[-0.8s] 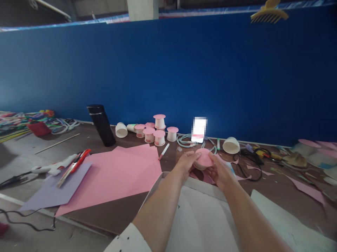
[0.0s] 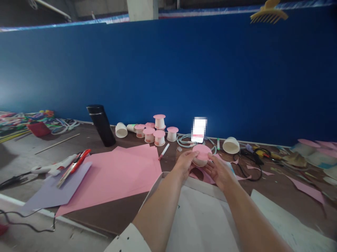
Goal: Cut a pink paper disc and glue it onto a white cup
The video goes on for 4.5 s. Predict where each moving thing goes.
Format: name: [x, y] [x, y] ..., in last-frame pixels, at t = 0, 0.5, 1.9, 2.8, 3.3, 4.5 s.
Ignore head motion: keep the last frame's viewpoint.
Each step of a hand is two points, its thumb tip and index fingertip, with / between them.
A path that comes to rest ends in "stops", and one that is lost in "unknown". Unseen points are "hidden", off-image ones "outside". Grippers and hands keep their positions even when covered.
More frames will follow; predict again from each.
white cup with pink paper disc: [201, 155] [202, 154] [203, 154] [200, 153] [200, 152] [164, 138]
left hand: [200, 150]/[200, 152] [203, 152]/[199, 150] [204, 153]/[199, 149] [202, 152]/[199, 151] [200, 153]/[199, 151] [168, 138]/[164, 136]
right hand: [206, 154]/[206, 155] [208, 154]/[209, 155] [203, 154]/[205, 151] [203, 154]/[203, 152] [197, 159]/[203, 149] [196, 161]/[199, 153]

